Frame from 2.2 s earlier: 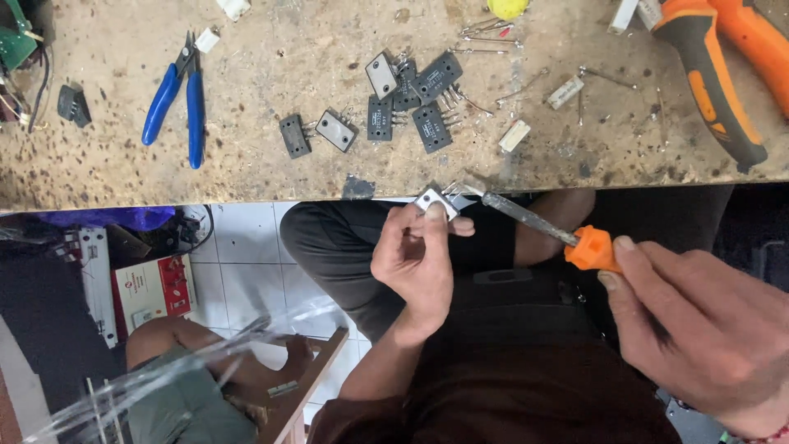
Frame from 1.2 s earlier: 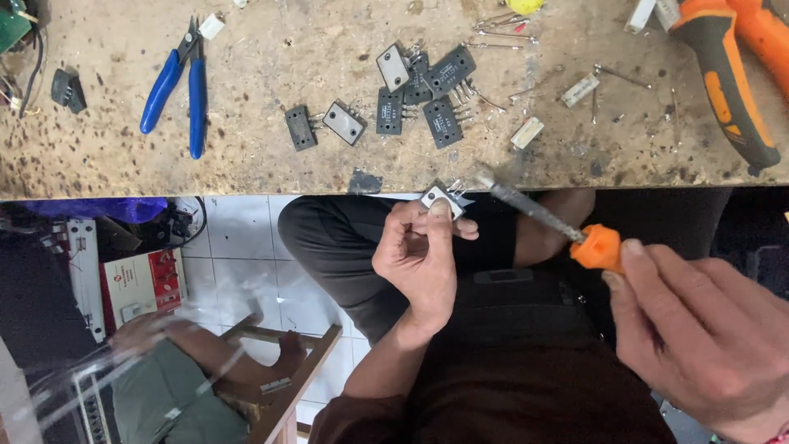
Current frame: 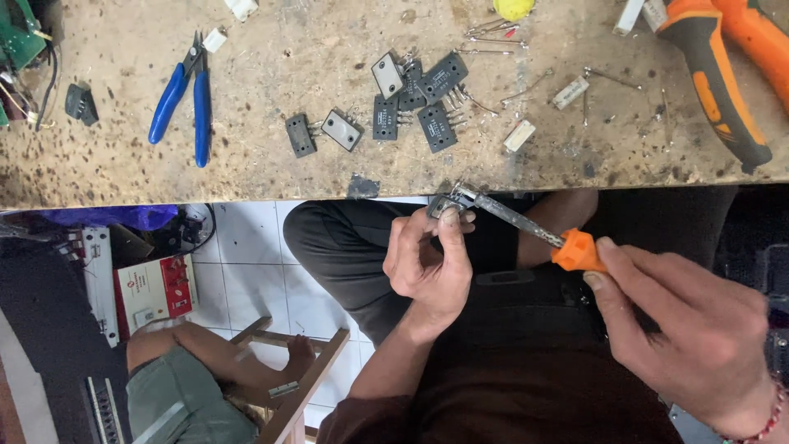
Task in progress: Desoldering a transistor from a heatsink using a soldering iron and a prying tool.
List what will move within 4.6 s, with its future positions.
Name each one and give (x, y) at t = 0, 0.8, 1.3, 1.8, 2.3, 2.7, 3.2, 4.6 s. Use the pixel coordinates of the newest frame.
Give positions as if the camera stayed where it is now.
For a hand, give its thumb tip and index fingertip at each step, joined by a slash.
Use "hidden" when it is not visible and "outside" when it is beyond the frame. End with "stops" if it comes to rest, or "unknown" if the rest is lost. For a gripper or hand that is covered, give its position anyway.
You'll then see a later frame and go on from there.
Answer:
soldering iron with orange handle: (576, 250) (629, 227) (595, 245) (582, 248) (569, 250) (566, 250) (560, 246) (567, 259)
black three-legged power transistor with metal back: (446, 207) (442, 207) (438, 216) (439, 221) (444, 224) (445, 225) (441, 226) (441, 253)
left hand: (450, 214)/(437, 210) (443, 215)/(430, 216) (438, 224)/(415, 197) (436, 229)/(426, 207) (440, 230)/(430, 208) (442, 233)/(432, 210) (441, 234)/(429, 217) (441, 257)/(427, 240)
right hand: (594, 265)/(600, 247) (643, 257)/(621, 242) (612, 265)/(623, 231) (586, 257)/(600, 226) (573, 256)/(584, 230) (573, 256)/(579, 231) (571, 240)/(578, 231) (572, 260)/(581, 246)

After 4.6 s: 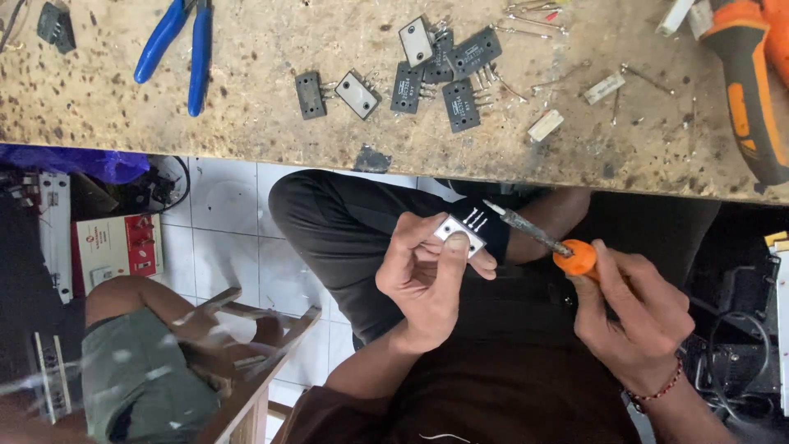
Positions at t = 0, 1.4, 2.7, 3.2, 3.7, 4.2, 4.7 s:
soldering iron with orange handle: (576, 258) (615, 261) (590, 278) (584, 271) (603, 261) (592, 276) (594, 278)
black three-legged power transistor with metal back: (460, 237) (460, 217) (473, 224) (465, 222) (466, 225) (471, 222) (463, 220)
left hand: (458, 241)/(448, 221) (459, 221)/(447, 205) (469, 230)/(467, 226) (466, 225)/(451, 217) (465, 227)/(450, 215) (472, 228)/(461, 219) (463, 224)/(450, 212)
right hand: (580, 259)/(594, 246) (619, 265)/(639, 248) (589, 286)/(611, 261) (590, 274)/(604, 254) (615, 262)/(627, 250) (599, 278)/(613, 262) (594, 282)/(615, 261)

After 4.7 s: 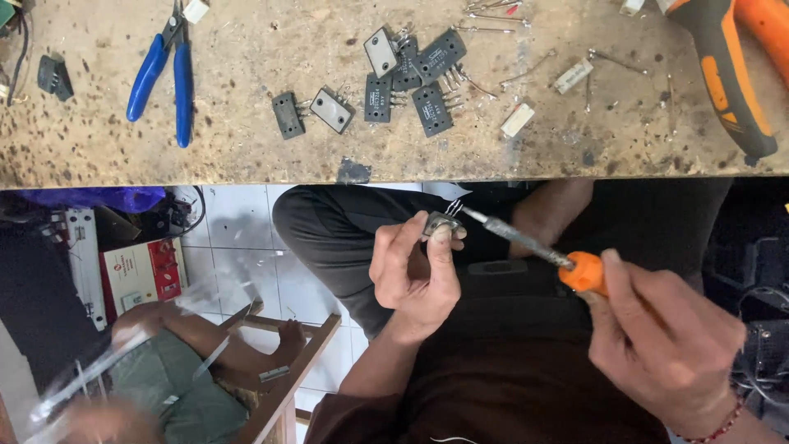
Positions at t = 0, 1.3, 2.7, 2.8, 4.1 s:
soldering iron with orange handle: (582, 271) (597, 251) (583, 268) (581, 266) (595, 258)
right hand: (583, 276)/(601, 253) (603, 256)/(620, 236) (593, 273)/(603, 253) (598, 267)/(602, 250) (598, 264)/(614, 239)

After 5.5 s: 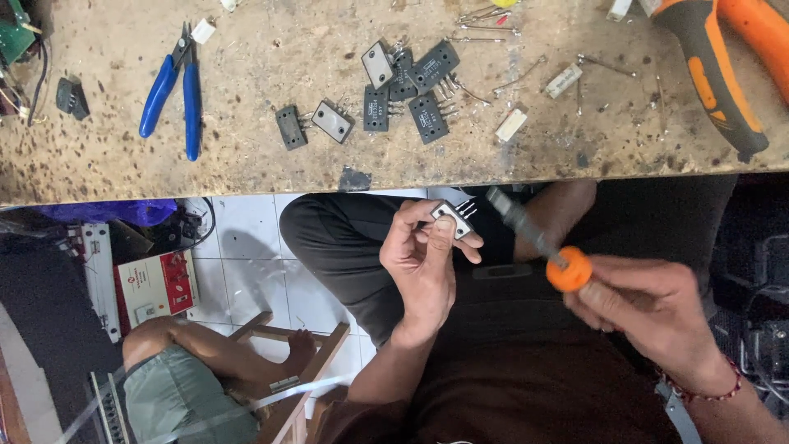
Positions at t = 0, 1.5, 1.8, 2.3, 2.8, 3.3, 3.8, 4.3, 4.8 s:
soldering iron with orange handle: (568, 269) (566, 255) (568, 254) (567, 259) (601, 242) (563, 257) (569, 248) (578, 246) (593, 236)
black three-legged power transistor with metal back: (451, 221) (441, 222) (440, 226) (442, 228) (447, 236) (442, 235) (445, 221) (455, 223) (476, 224)
left hand: (445, 224)/(440, 211) (436, 225)/(432, 218) (434, 229)/(429, 220) (433, 230)/(435, 223) (438, 236)/(438, 230) (437, 239)/(432, 229) (434, 220)/(439, 212) (442, 235)/(475, 210) (456, 233)/(494, 202)
right hand: (579, 292)/(562, 294) (573, 256)/(583, 237) (589, 246)/(583, 238) (585, 248)/(584, 244) (625, 235)/(621, 231) (565, 261)/(575, 238) (573, 257)/(584, 230) (581, 250)/(592, 223) (592, 242)/(608, 215)

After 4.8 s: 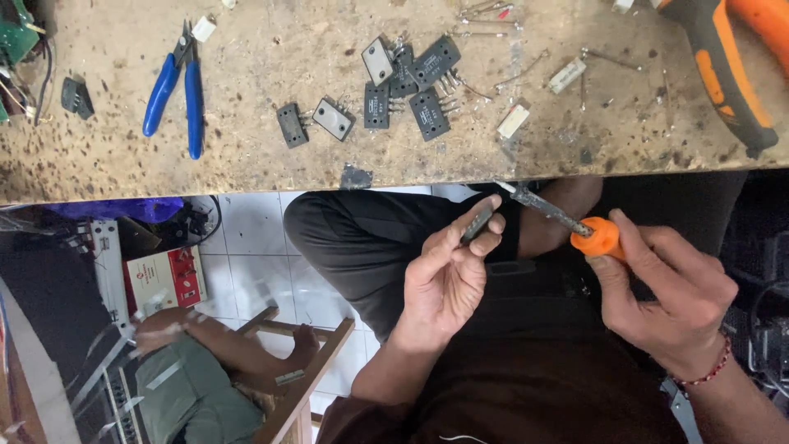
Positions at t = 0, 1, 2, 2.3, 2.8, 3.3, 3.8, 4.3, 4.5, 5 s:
soldering iron with orange handle: (595, 237) (565, 216) (603, 243) (599, 248) (618, 243) (608, 257) (616, 241) (609, 258) (607, 252) (616, 263)
black three-legged power transistor with metal back: (477, 224) (514, 239) (464, 227) (466, 227) (470, 229) (469, 230) (474, 232) stops
left hand: (457, 233)/(496, 203) (508, 248)/(502, 231) (459, 232)/(458, 224) (461, 233)/(460, 224) (467, 233)/(472, 238) (469, 236)/(463, 227) (475, 235)/(466, 227) (472, 235)/(470, 237) stops
right hand: (594, 243)/(611, 216) (534, 244)/(536, 232) (604, 249)/(618, 218) (602, 244)/(614, 220) (642, 233)/(638, 223) (654, 248)/(626, 233) (632, 231)/(640, 224) (636, 242)/(630, 238) (643, 237)/(625, 230) (642, 254)/(639, 242)

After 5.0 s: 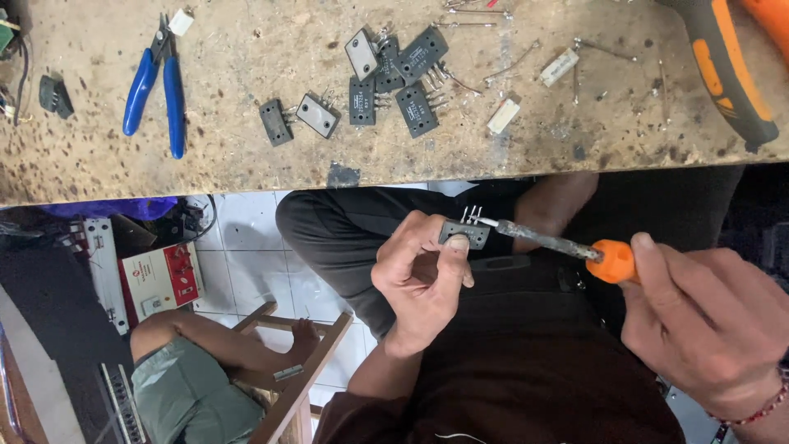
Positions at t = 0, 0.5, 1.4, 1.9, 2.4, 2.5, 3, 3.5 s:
soldering iron with orange handle: (610, 261) (606, 251) (566, 276) (614, 239) (605, 261) (610, 266) (586, 273) (622, 251)
black three-legged power transistor with metal back: (464, 234) (459, 232) (463, 218) (459, 221) (448, 222) (448, 224) (457, 225) (467, 225)
left hand: (460, 237)/(464, 239) (452, 233)/(459, 237) (456, 220)/(461, 211) (452, 223)/(456, 220) (445, 229)/(445, 225) (447, 230)/(451, 229) (458, 230)/(450, 221) (465, 228)/(467, 229)
right hand: (637, 252)/(634, 240) (617, 249)/(622, 228) (580, 292)/(545, 299) (612, 249)/(632, 213) (613, 271)/(628, 254) (605, 273)/(631, 254) (592, 278)/(605, 255) (632, 256)/(646, 234)

